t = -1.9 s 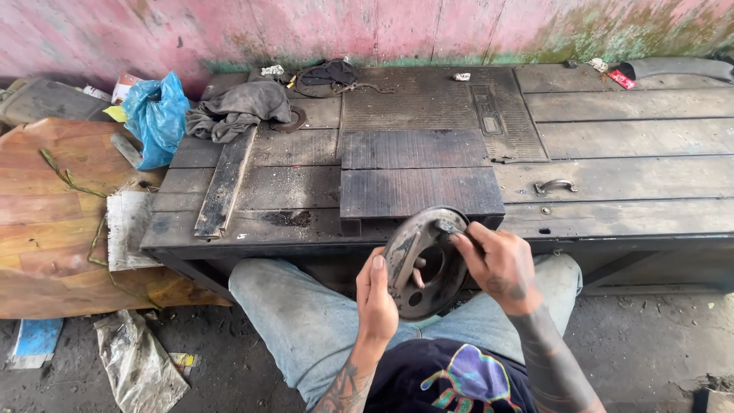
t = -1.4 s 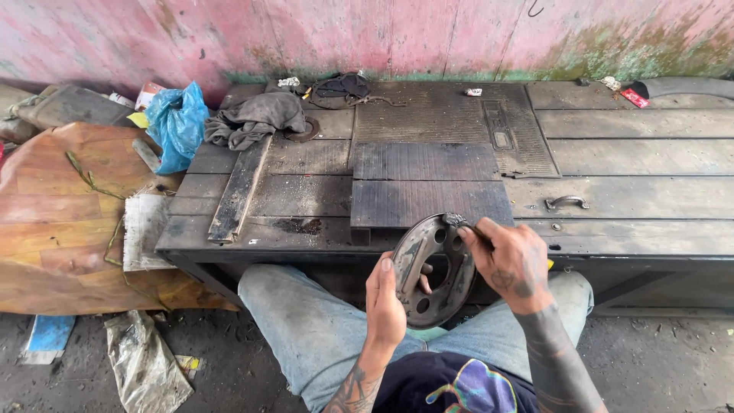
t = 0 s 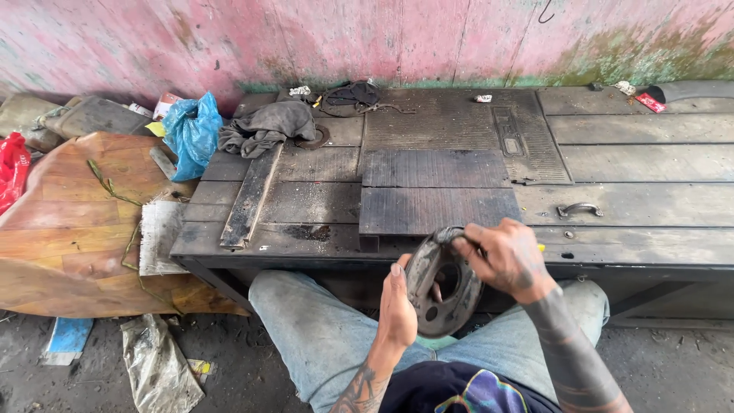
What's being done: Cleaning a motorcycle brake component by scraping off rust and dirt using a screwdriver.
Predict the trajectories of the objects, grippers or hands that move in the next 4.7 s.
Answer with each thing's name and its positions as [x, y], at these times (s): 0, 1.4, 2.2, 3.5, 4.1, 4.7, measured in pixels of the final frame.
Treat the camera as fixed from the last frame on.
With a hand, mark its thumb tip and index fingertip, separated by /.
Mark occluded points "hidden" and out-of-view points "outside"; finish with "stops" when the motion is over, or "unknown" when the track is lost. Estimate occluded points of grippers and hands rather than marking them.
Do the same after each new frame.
round metal brake backing plate with holes: [443, 282] [433, 257] [403, 244] [432, 262] [419, 263] [407, 255]
small wire brush with yellow handle: [479, 244] [470, 268] [470, 252] [445, 279] [444, 310] [445, 314]
left hand: [394, 266]/[436, 269] [383, 245]/[416, 244] [344, 263]/[372, 244] [375, 262]/[406, 246] [358, 260]/[390, 251] [346, 281]/[377, 257]
right hand: [456, 243]/[478, 248] [438, 266]/[452, 275] [461, 253]/[478, 269] [429, 281]/[449, 293] [428, 305]/[444, 312] [432, 313]/[452, 323]

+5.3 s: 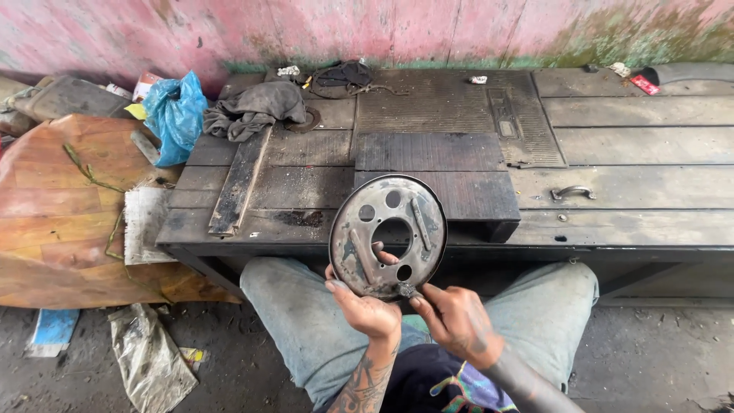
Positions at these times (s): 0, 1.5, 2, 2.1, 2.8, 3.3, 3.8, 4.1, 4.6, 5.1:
round metal brake backing plate with holes: [389, 237] [394, 239] [424, 254] [421, 260] [427, 260] [417, 262] [420, 224] [418, 209] [418, 199] [418, 176]
small wire brush with yellow handle: [429, 304] [456, 218] [447, 235] [493, 214] [476, 254] [481, 264] [521, 231] [498, 214] [486, 208] [479, 196]
left hand: [328, 281]/[345, 253] [333, 268]/[355, 251] [367, 267]/[397, 253] [368, 271]/[400, 255] [415, 295]/[426, 268] [426, 305]/[427, 269] [439, 267]/[442, 238] [439, 245]/[443, 222] [431, 240]/[437, 214] [420, 219]/[430, 197]
right hand: [413, 301]/[431, 313] [450, 221]/[468, 235] [434, 238]/[449, 244] [484, 220]/[481, 225] [468, 260]/[483, 263] [474, 265]/[486, 267] [507, 222]/[504, 231] [476, 214]/[476, 211] [462, 210]/[470, 205] [456, 203]/[464, 197]

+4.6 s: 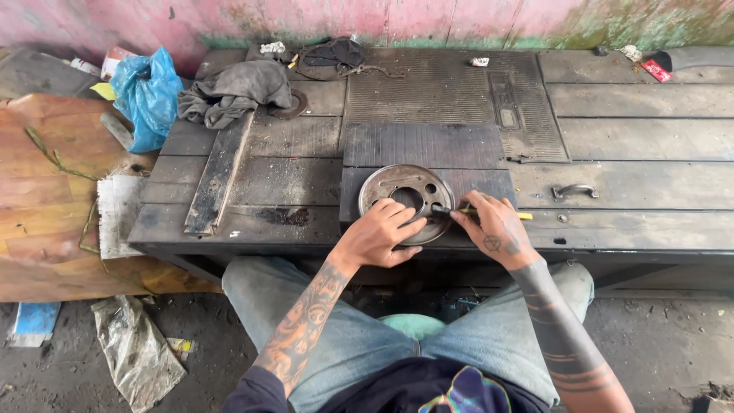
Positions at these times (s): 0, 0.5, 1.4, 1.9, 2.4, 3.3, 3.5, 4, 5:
round metal brake backing plate with holes: [406, 204] [405, 179] [405, 172] [406, 175] [407, 174] [409, 178] stops
small wire brush with yellow handle: [479, 212] [471, 198] [480, 145] [437, 149] [429, 146] [429, 143] [431, 141] [429, 146] [418, 148]
left hand: [421, 248]/[427, 221] [409, 227]/[419, 202] [411, 188]/[381, 137] [414, 191]/[381, 136] [412, 194]/[373, 131] [411, 198]/[375, 133] [410, 198]/[373, 133] [412, 198]/[372, 132] [401, 200]/[373, 173]
right hand: [453, 215]/[462, 208] [447, 206]/[456, 199] [451, 154]/[454, 150] [406, 162]/[408, 157] [400, 161]/[402, 156] [400, 155]/[404, 151] [402, 155]/[405, 150] [399, 157]/[404, 152] [388, 163]/[395, 159]

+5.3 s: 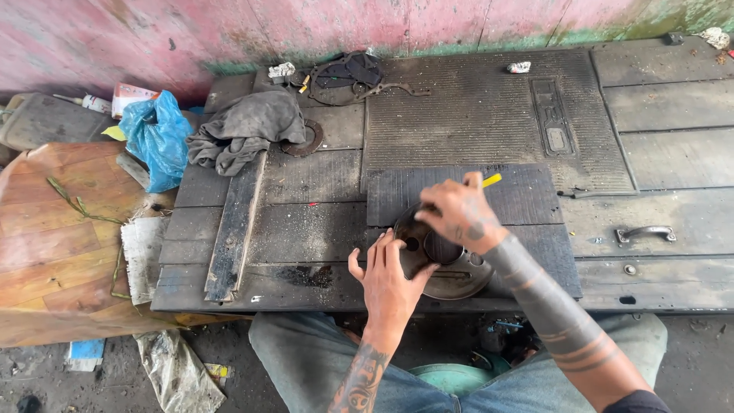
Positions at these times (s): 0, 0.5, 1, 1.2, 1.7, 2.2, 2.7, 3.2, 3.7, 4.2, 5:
small wire brush with yellow handle: [456, 198] [460, 195] [459, 189] [454, 191] [458, 195] [454, 219] [453, 226] [452, 227] [449, 233] [448, 236] [494, 226]
right hand: [423, 217]/[429, 211] [425, 212]/[432, 204] [428, 206]/[431, 198] [419, 215]/[429, 206] [424, 214]/[431, 204] [420, 221]/[431, 217] [415, 225]/[425, 221] [414, 225]/[424, 222] [411, 229]/[417, 224] [409, 233]/[417, 227] [461, 221]/[475, 223]

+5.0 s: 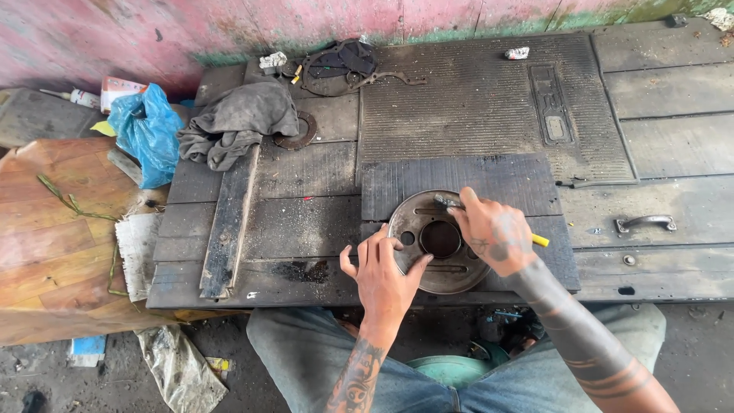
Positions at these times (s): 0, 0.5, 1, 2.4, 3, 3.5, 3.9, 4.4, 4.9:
small wire brush with yellow handle: [491, 219] [462, 218] [451, 222] [509, 291] [503, 265] [494, 277] [507, 246] [509, 250] [503, 273]
left hand: [427, 259]/[398, 253] [426, 259]/[399, 253] [424, 255]/[398, 251] [453, 264]/[425, 219] stops
right hand: [457, 214]/[472, 216] [428, 212]/[441, 205] [416, 217]/[421, 206] [516, 307]/[501, 285] [505, 272]/[485, 251] [498, 296]/[487, 271] [505, 247]/[492, 234] [516, 263]/[503, 250] [506, 282]/[487, 259]

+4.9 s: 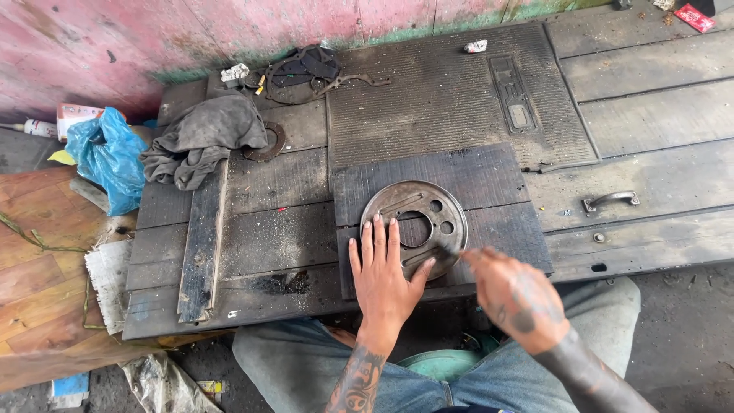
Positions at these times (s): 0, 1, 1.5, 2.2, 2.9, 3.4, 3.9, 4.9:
small wire brush with yellow handle: [477, 264] [500, 242] [486, 242] [510, 225] [486, 251] [511, 238] [509, 233] [501, 242]
left hand: [432, 259]/[393, 219] [392, 248]/[388, 220] [392, 246]/[387, 218] [394, 246]/[386, 219] [411, 250]/[389, 218] stops
right hand: [481, 272]/[461, 251] [471, 263]/[466, 260] [458, 263]/[458, 259] [481, 235]/[483, 227] [450, 268]/[459, 267] [461, 251]/[469, 255] [469, 242]/[477, 242] [462, 252]/[465, 252]

